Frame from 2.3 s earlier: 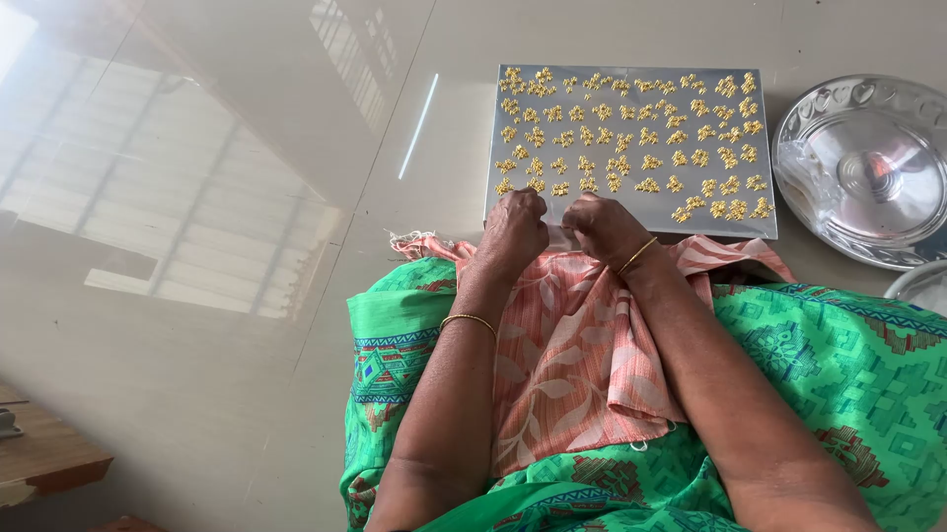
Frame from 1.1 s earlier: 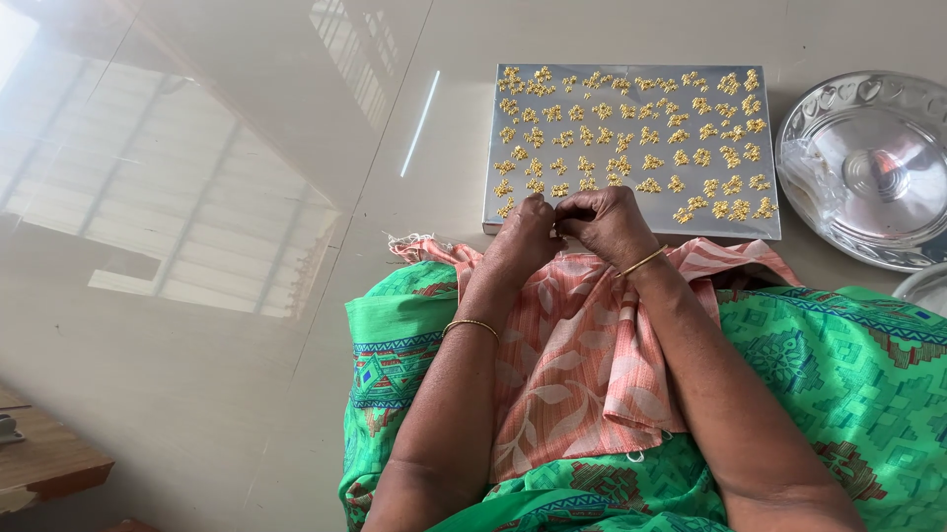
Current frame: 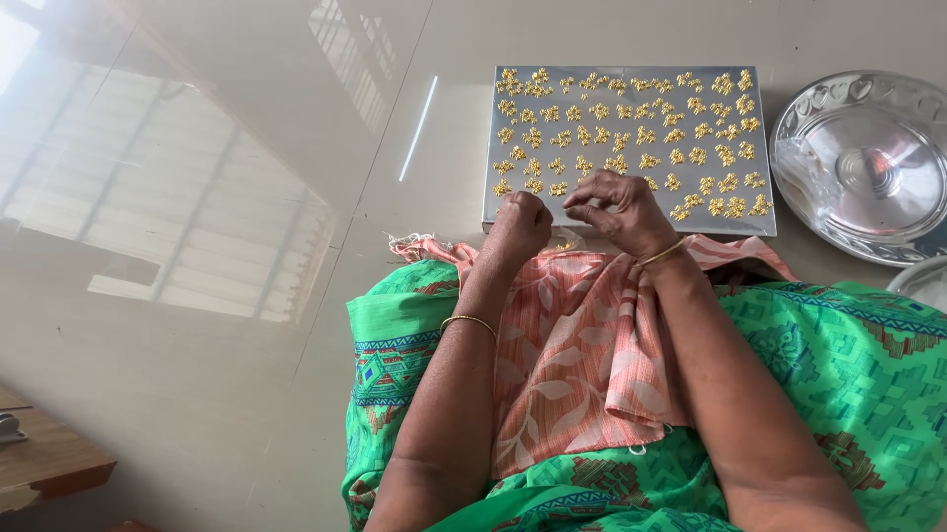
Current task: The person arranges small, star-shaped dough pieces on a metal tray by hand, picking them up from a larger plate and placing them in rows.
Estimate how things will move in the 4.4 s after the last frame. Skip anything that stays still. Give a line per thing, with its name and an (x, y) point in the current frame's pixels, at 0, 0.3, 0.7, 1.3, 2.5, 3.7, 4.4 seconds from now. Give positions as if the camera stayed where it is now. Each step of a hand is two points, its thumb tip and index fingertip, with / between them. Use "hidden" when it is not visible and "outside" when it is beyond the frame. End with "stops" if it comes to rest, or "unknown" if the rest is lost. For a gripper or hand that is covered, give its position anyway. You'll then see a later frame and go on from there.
small clear plastic bag: (562, 241) (562, 243) (562, 239) (577, 228) (575, 232) (576, 231) (580, 204)
cluster of small yellow pieces: (561, 248) (560, 249) (551, 247) (576, 234) (581, 232) (572, 241) (587, 215)
left hand: (545, 212)/(537, 219) (542, 216)/(551, 217) (539, 214)/(544, 216) (542, 219)/(553, 206) (554, 216)/(554, 215) (567, 222)/(563, 198) (562, 192)/(562, 174)
right hand: (572, 216)/(569, 205) (558, 234)/(552, 221) (582, 237)/(572, 227) (589, 219)/(584, 210) (590, 221)/(585, 205) (589, 205)/(584, 211) (579, 227)/(572, 210)

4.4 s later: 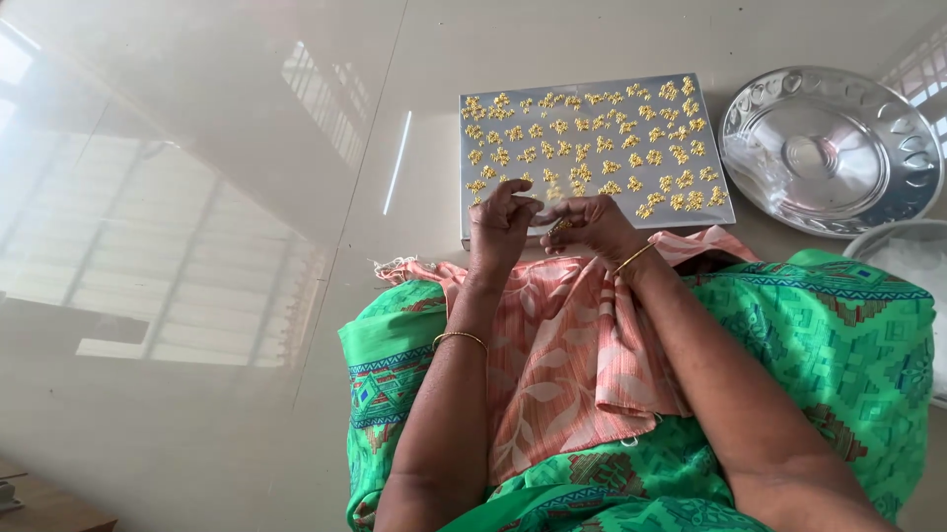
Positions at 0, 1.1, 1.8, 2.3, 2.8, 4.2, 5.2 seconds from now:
small clear plastic bag: (550, 216) (750, 164) (747, 163) hidden hidden hidden hidden
small clear plastic bag: hidden hidden hidden hidden hidden (612, 208) (582, 230)
left hand: (532, 206)/(530, 189) (532, 212)/(529, 203) (532, 214)/(529, 212) (530, 218)/(528, 218) (530, 220)/(527, 220) (544, 225)/(546, 209) (574, 208)/(545, 184)
right hand: (552, 238)/(544, 222) (766, 169)/(755, 161) (757, 148)/(750, 146) (794, 128)/(804, 114) (880, 313)/(909, 314) (635, 192)/(644, 174) (590, 225)/(592, 225)

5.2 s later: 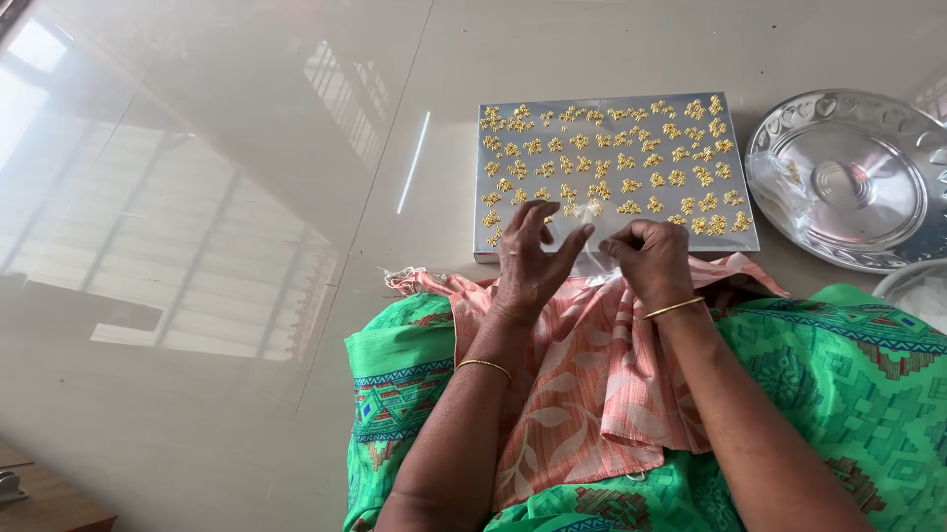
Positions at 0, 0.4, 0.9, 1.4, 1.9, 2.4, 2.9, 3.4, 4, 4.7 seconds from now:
small clear plastic bag: (595, 248) (569, 245) (579, 265) (577, 250) (525, 244) (515, 258) (534, 260) (539, 263) stops
left hand: (588, 228)/(559, 202) (580, 227)/(562, 213) (562, 238)/(563, 222) (573, 245)/(575, 221) (503, 234)/(522, 213) (491, 242)/(509, 224) (511, 246)/(528, 234) (519, 251)/(531, 241) stops
right hand: (603, 244)/(605, 244) (571, 254)/(589, 254) (586, 245)/(610, 256) (587, 244)/(602, 247) (599, 236)/(596, 227) (572, 243)/(560, 219) (581, 230)/(572, 214) (574, 261)/(568, 256) (577, 258)/(575, 260) (579, 243)/(574, 237)

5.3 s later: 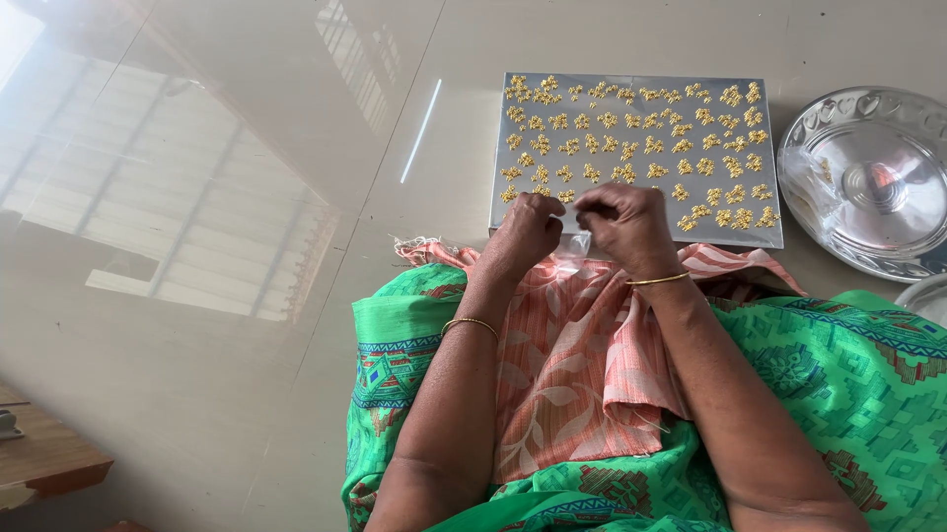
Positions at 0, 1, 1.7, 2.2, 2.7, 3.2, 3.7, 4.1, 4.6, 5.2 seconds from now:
small clear plastic bag: (573, 242) (784, 124) (832, 181) (813, 170) hidden hidden hidden hidden hidden hidden
left hand: (550, 223)/(562, 214) (564, 207)/(555, 205) (570, 212)/(562, 211) (572, 213)/(563, 215) (574, 215)/(565, 217) (572, 211)/(563, 213) (561, 223)/(552, 224) (562, 225)/(554, 230) (584, 239)/(583, 231) (586, 246)/(581, 248)
right hand: (583, 212)/(574, 202) (838, 122)/(821, 103) (837, 151)/(833, 151) (807, 145)/(802, 140) (848, 139)/(855, 130) outside outside outside (632, 236)/(634, 247) (617, 232)/(615, 251)

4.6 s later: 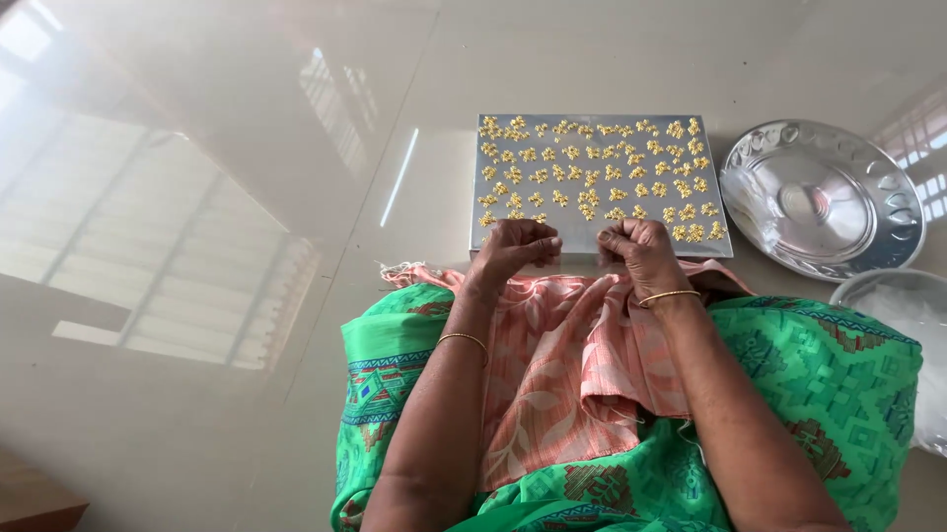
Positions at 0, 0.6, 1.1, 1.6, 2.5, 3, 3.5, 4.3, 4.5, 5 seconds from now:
small clear plastic bag: (580, 247) (569, 255) (561, 236) (559, 236) (580, 226) (528, 242) (529, 249) (534, 260) stops
left hand: (555, 240)/(554, 234) (557, 248)/(553, 250) (548, 219)/(544, 232) (545, 218)/(537, 237) (562, 238)/(580, 233) (517, 225)/(524, 221) (517, 233)/(525, 226) (526, 241)/(527, 240) stops
right hand: (599, 238)/(601, 247) (585, 233)/(584, 251) (586, 245)/(577, 219) (564, 251)/(568, 222) (587, 233)/(598, 246) (617, 205)/(611, 197) (586, 219)/(578, 214) (582, 236)/(575, 242) (581, 237)/(573, 242) (576, 251)/(568, 245)

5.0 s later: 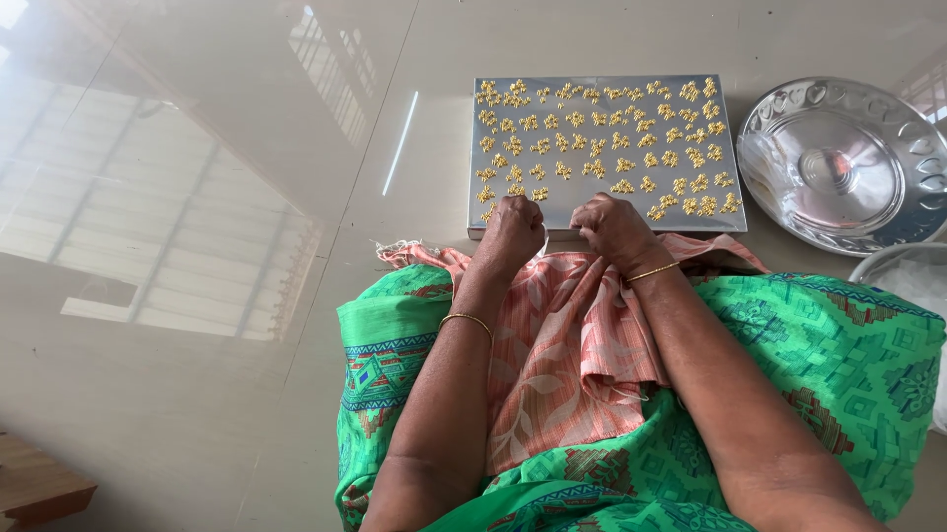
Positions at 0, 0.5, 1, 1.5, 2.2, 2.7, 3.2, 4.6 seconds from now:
small clear plastic bag: (543, 242) (544, 241) (544, 241) (542, 232) (544, 244) (546, 243) (559, 237) (697, 125)
left hand: (531, 223)/(534, 223) (532, 222)/(535, 222) (533, 220)/(536, 222) (533, 207)/(535, 209) (535, 218)/(538, 218) (536, 220)/(541, 219) (549, 221)/(558, 215) (536, 195)/(539, 191)
right hand: (585, 231)/(576, 225) (580, 232)/(572, 225) (583, 230)/(576, 227) (583, 221)/(572, 217) (579, 223)/(572, 222) (582, 222)/(575, 223) (558, 209)/(554, 203) (716, 126)/(704, 115)

